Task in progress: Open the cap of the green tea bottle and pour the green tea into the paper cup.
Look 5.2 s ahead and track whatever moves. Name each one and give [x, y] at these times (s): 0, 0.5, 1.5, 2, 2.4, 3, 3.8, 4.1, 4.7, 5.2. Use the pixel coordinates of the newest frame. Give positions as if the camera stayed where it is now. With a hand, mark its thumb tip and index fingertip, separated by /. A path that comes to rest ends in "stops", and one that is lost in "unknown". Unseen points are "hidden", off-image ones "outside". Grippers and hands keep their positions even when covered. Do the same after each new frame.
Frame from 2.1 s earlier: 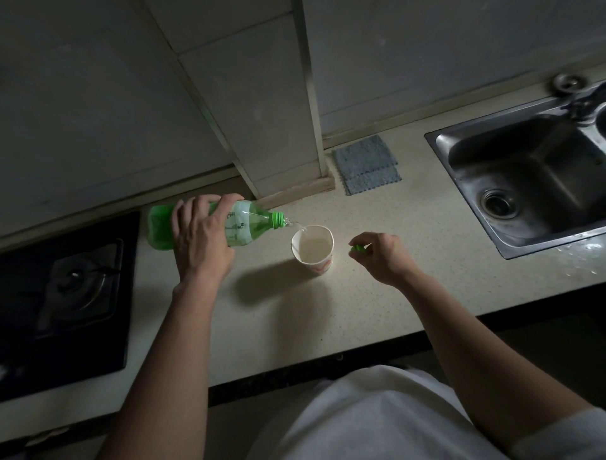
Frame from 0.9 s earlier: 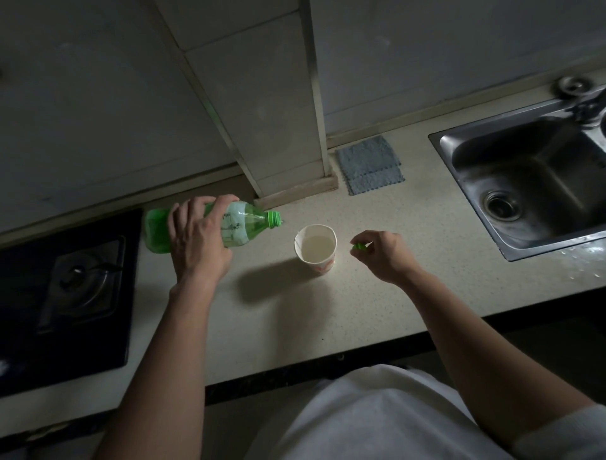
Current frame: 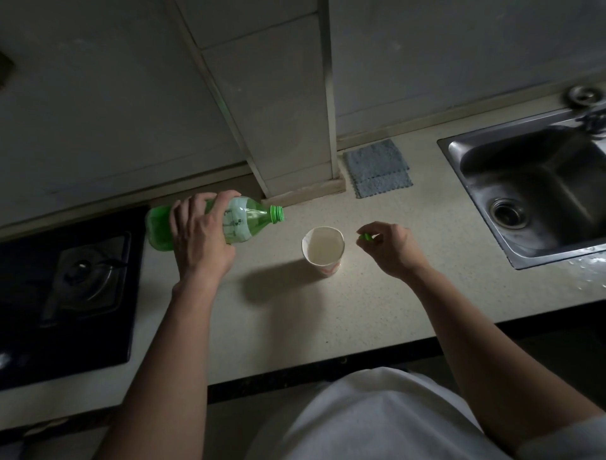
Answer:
green tea bottle: [214, 223] [235, 225] [272, 217] [271, 216] [271, 222] [265, 233] [259, 235] [257, 228] [260, 231] [263, 228]
green bottle cap: [366, 237] [357, 192] [319, 177] [312, 185] [311, 191] [305, 202] [298, 205] [293, 192] [300, 201] [304, 199]
left hand: [216, 240]/[234, 196] [245, 241]/[245, 197] [291, 242]/[270, 189] [290, 245]/[273, 189] [287, 248]/[273, 194] [282, 264]/[275, 201] [269, 266]/[268, 203] [271, 260]/[265, 196] [275, 265]/[268, 196] [278, 263]/[270, 194]
right hand: [358, 241]/[358, 232] [351, 200]/[354, 184] [320, 185]/[315, 162] [313, 191]/[306, 170] [312, 198]/[304, 176] [306, 209]/[296, 192] [301, 215]/[286, 189] [287, 201]/[282, 173] [300, 217]/[290, 187] [303, 215]/[291, 183]

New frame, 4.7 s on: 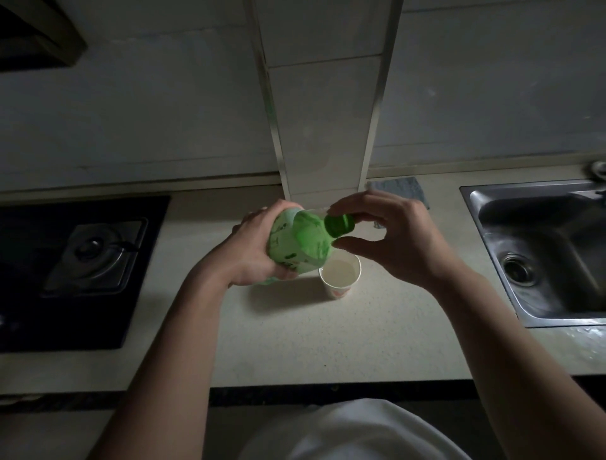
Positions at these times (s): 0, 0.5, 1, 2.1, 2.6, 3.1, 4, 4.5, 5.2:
green tea bottle: [291, 244] [294, 241] [294, 248] [297, 242] [299, 241] [300, 242] [303, 242] [307, 233] [296, 221]
green bottle cap: [340, 224] [344, 222] [346, 228] [345, 220] [348, 219] [348, 218] [352, 219] [356, 202] [342, 192]
left hand: [299, 280]/[305, 213] [303, 278]/[306, 211] [300, 283]/[308, 217] [304, 273]/[306, 211] [305, 273]/[307, 212] [306, 274]/[308, 212] [312, 274]/[312, 212] [320, 262]/[312, 203] [309, 254]/[302, 190]
right hand: [337, 239]/[332, 209] [340, 237]/[334, 205] [347, 237]/[338, 215] [343, 235]/[333, 200] [342, 228]/[337, 204] [343, 228]/[341, 198] [350, 229]/[342, 200] [352, 202]/[351, 199] [338, 205]/[335, 176]

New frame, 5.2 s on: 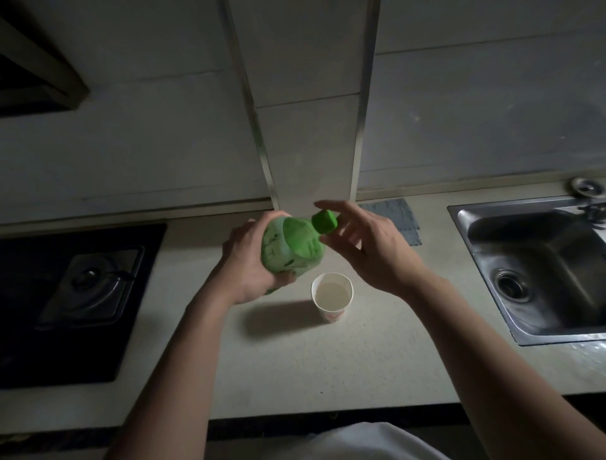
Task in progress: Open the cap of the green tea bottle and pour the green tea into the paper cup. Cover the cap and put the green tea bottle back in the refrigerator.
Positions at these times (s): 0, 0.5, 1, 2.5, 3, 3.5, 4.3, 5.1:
green tea bottle: [285, 248] [283, 257] [285, 257] [290, 259] [286, 258] [295, 261] [255, 274] hidden
green bottle cap: [326, 221] [321, 230] [329, 231] [340, 236] [332, 227] [338, 218] [185, 181] hidden
left hand: [298, 280]/[290, 219] [294, 289]/[291, 226] [292, 287]/[294, 225] [296, 289]/[302, 227] [293, 288]/[290, 227] [311, 291]/[294, 223] [277, 268]/[233, 255] unknown
right hand: [322, 233]/[319, 206] [321, 237]/[316, 213] [318, 234]/[329, 228] [315, 227]/[350, 247] [307, 220]/[342, 247] [319, 206]/[355, 237] [311, 222]/[299, 221] unknown

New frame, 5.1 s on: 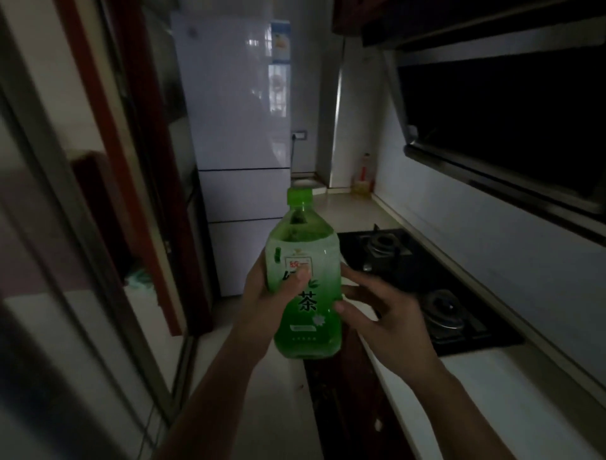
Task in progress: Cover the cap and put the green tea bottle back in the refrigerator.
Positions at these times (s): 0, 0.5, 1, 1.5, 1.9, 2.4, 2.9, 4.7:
green tea bottle: [304, 285] [225, 224] [227, 167] [217, 150] [217, 136] [217, 125] [200, 122] [189, 124]
green bottle cap: [300, 196] [217, 165] [216, 126] [208, 120] [212, 111] [210, 103] [190, 99] [179, 100]
left hand: [307, 270]/[303, 251] [225, 213]/[221, 201] [229, 159]/[218, 155] [220, 141]/[210, 141] [217, 130]/[213, 127] [219, 120]/[212, 121] [202, 115]/[192, 114] [192, 118]/[183, 117]
right hand: [337, 307]/[341, 264] [251, 240]/[248, 211] [244, 179]/[241, 158] [231, 157]/[227, 141] [229, 146]/[227, 132] [227, 132]/[223, 123] [210, 123]/[204, 119] [189, 123]/[191, 125]

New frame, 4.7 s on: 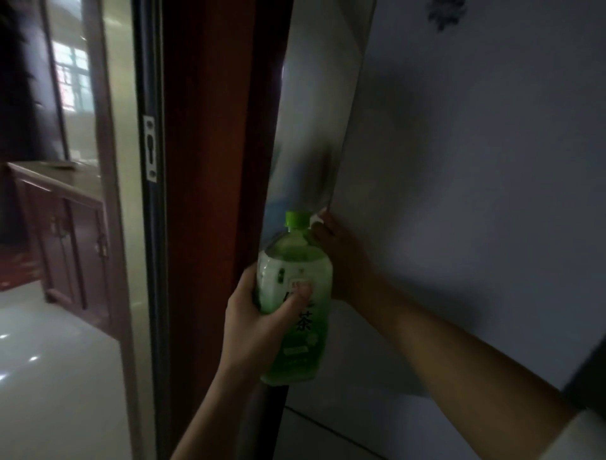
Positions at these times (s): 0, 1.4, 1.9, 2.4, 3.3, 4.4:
upper refrigerator door: [469, 228] outside hidden hidden outside outside
right hand: [311, 261]/[314, 263] outside unknown

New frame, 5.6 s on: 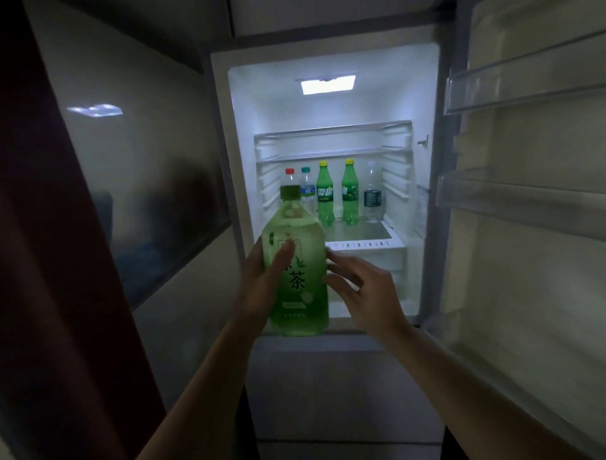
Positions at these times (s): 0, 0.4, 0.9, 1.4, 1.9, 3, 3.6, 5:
green tea bottle: [295, 268] [289, 225] [300, 208] stops
green bottle cap: [290, 193] [284, 169] [296, 167] [299, 174] stops
left hand: [291, 238]/[293, 239] [285, 207]/[285, 203] [297, 191]/[298, 192] [300, 192]/[294, 192] [301, 188]/[296, 194] [313, 249]/[308, 246] [328, 286]/[317, 290] outside
right hand: [325, 274]/[328, 245] [305, 231]/[306, 211] [314, 214]/[318, 201] [316, 215]/[316, 203] [313, 212]/[314, 202] [356, 255]/[363, 250] [383, 291]/[390, 287] outside

